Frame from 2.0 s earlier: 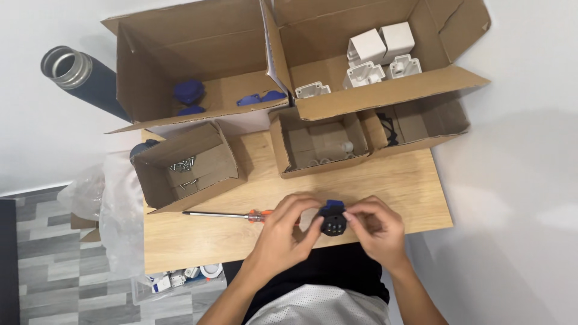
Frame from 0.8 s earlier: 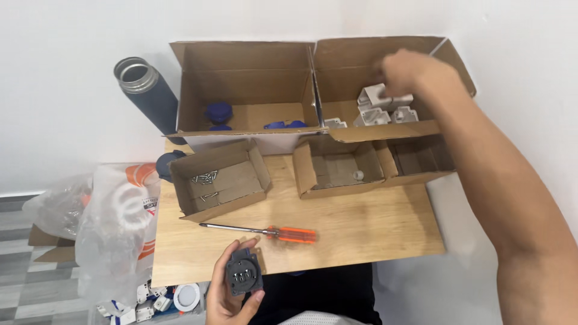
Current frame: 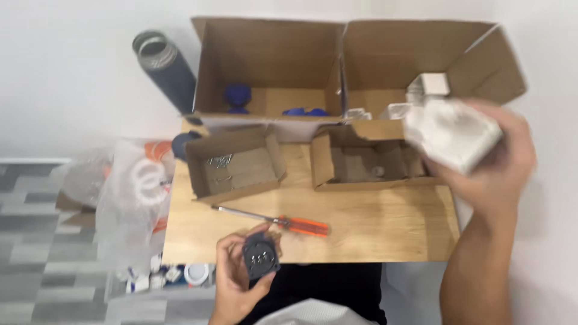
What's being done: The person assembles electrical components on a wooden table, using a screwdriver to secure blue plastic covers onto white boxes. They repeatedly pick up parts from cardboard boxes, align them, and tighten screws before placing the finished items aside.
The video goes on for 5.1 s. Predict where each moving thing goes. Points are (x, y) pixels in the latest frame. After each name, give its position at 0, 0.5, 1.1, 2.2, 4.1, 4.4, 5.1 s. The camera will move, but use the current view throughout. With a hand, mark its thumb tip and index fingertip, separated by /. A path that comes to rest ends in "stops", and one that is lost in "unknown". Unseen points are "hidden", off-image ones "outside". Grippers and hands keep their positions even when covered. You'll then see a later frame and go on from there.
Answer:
blue socket cover with black back: (260, 255) (282, 244) (335, 236) (352, 222) stops
white plastic socket box: (452, 135) (367, 225) (348, 226) (351, 227) (345, 225) stops
orange-handled screwdriver: (278, 221) (278, 221) (278, 221) (278, 221) (311, 257) (310, 239) (306, 184)
left hand: (283, 257)/(256, 227) (291, 263)/(272, 231) (352, 253)/(338, 223) (363, 235)/(351, 213) (217, 250)/(203, 234) (225, 238)/(213, 227) (217, 227)/(212, 221)
right hand: (416, 204)/(475, 160) (348, 238)/(373, 213) (339, 244)/(359, 218) (353, 237)/(358, 214) (354, 263)/(338, 260) unknown

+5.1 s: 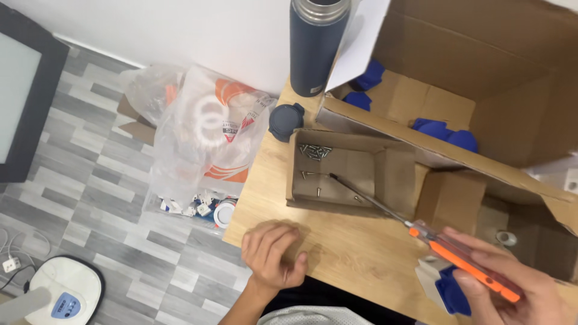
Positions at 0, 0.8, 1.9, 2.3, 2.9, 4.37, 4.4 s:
blue socket cover with black back: (456, 292) (456, 292) (456, 292) (456, 292) (434, 303) stops
white plastic socket box: (433, 280) (433, 280) (433, 280) (433, 280) (411, 294) stops
orange-handled screwdriver: (420, 233) outside outside outside outside outside outside
small metal screw: (322, 174) (353, 281) outside outside outside stops
left hand: (301, 244)/(293, 229) (353, 301)/(357, 284) outside outside/(473, 294) outside/(453, 290) outside/(456, 296) outside/(455, 296)
right hand: (479, 273)/(485, 264) outside outside outside outside outside outside

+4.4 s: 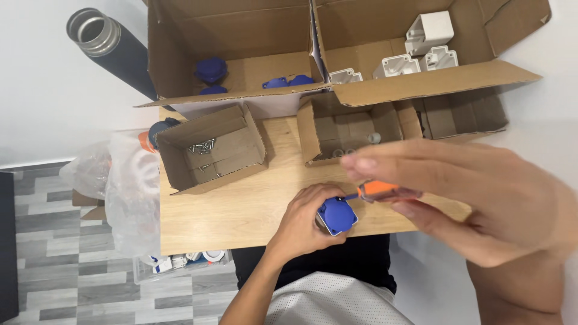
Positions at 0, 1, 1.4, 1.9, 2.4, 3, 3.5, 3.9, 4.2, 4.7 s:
orange-handled screwdriver: (374, 190) (380, 195) (389, 189) (375, 194) (386, 195) (388, 213) (380, 199) (383, 205) (377, 193) (378, 205)
right hand: (407, 206)/(374, 176) (407, 208)/(367, 172) (327, 197)/(348, 162) (398, 202)/(352, 169) (333, 187)/(349, 165) (406, 223)/(370, 204) (334, 219)/(342, 170) (388, 214)/(368, 188) (346, 204)/(350, 178) (405, 217)/(354, 205)

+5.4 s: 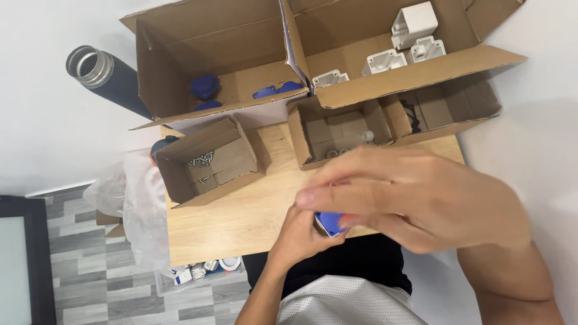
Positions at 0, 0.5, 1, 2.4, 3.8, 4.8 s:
blue socket cover with black back: (331, 221) (332, 216) (340, 216) (314, 198) stops
white plastic socket box: (325, 227) (327, 224) (338, 224) (321, 211) (318, 202) (318, 202)
orange-handled screwdriver: (348, 219) (352, 200) (406, 190) (260, 160) (381, 204) (357, 220)
small metal screw: hidden hidden hidden (191, 180) (277, 207) (265, 213)
left hand: (348, 229)/(340, 194) (349, 229)/(338, 194) (354, 238)/(340, 197) (295, 205)/(283, 174) (263, 213)/(265, 209) (262, 214)/(265, 210)
right hand: (375, 189)/(318, 207) (357, 210)/(343, 190) (391, 203)/(387, 177) (264, 164)/(267, 164) (418, 214)/(434, 198) (397, 236)/(405, 226)

